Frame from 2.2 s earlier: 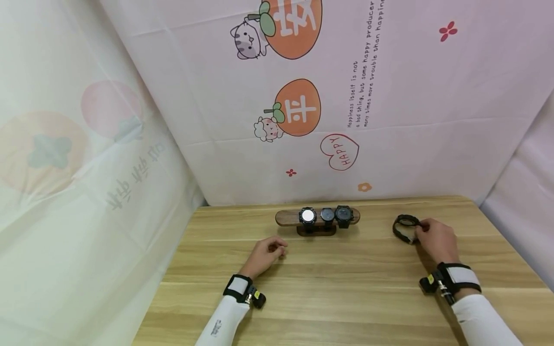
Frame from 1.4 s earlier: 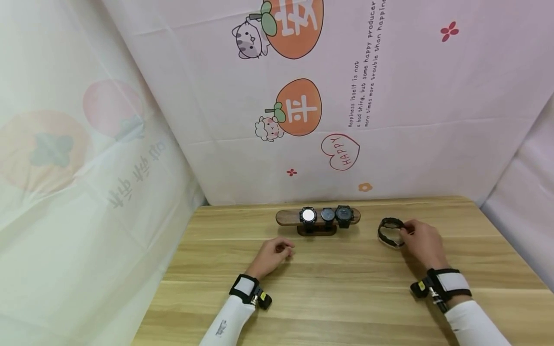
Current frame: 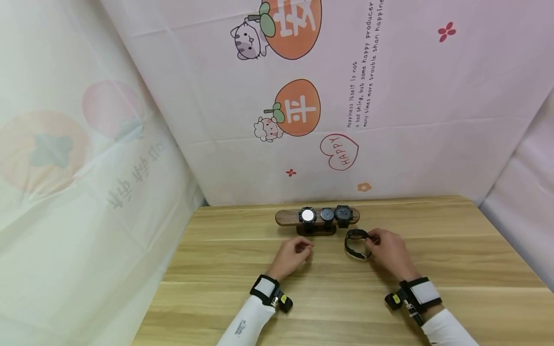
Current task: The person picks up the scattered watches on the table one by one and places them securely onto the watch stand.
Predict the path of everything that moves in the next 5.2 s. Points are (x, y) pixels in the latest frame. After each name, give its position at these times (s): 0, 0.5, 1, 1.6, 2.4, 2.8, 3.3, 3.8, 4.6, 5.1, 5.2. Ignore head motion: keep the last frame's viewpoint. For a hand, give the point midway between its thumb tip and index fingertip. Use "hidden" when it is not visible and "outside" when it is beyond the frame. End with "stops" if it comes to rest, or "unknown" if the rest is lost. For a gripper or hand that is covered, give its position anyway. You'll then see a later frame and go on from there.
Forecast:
black digital wristwatch: (357, 244) (346, 244) (335, 246) (330, 248) (327, 243) stops
left hand: (318, 247) (324, 243) (327, 236) (328, 236) (325, 235) (325, 235) (324, 237) (324, 237) (323, 242) stops
right hand: (372, 238) (360, 240) (349, 241) (344, 243) (340, 239) (337, 239) (337, 239) (339, 239) (333, 240) stops

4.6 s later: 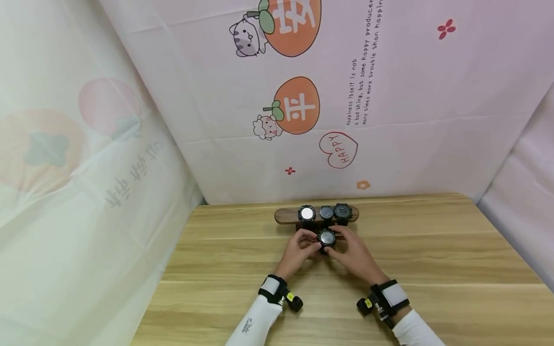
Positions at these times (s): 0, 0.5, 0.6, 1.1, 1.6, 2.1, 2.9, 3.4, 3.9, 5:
black digital wristwatch: (327, 239) (325, 242) (325, 242) (323, 244) (322, 243) (322, 244) (320, 245) (318, 245) (309, 243) (286, 236)
left hand: (323, 240) (324, 239) (325, 239) (326, 242) (326, 242) (326, 243) (324, 243) (322, 242) (314, 242) (290, 234)
right hand: (333, 238) (331, 239) (330, 240) (329, 241) (329, 242) (338, 233) (361, 214) stops

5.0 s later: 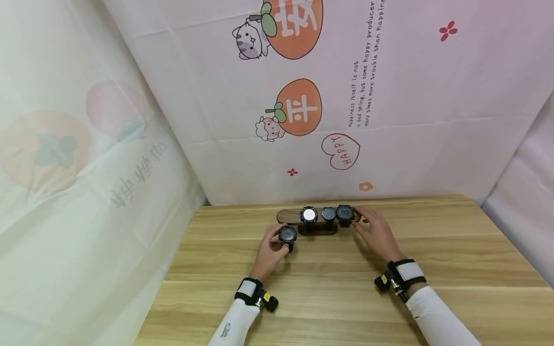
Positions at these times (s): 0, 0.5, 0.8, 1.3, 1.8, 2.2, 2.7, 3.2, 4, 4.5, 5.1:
black digital wristwatch: (287, 236) (281, 233) (278, 233) (275, 231) (275, 227) (273, 225) (273, 221) (275, 220) (275, 219) (277, 219) (282, 218)
left hand: (292, 235) (286, 232) (283, 231) (280, 229) (280, 226) (278, 224) (278, 220) (279, 218) (280, 218) (281, 217) (286, 217)

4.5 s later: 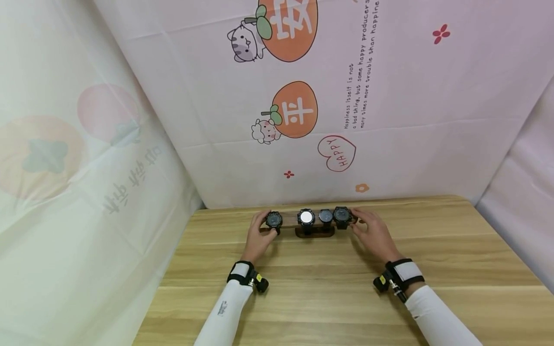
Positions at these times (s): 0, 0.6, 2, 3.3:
black digital wristwatch: (274, 221) (279, 220) (285, 219) (290, 219)
left hand: (278, 219) (283, 219) (290, 218) (294, 217)

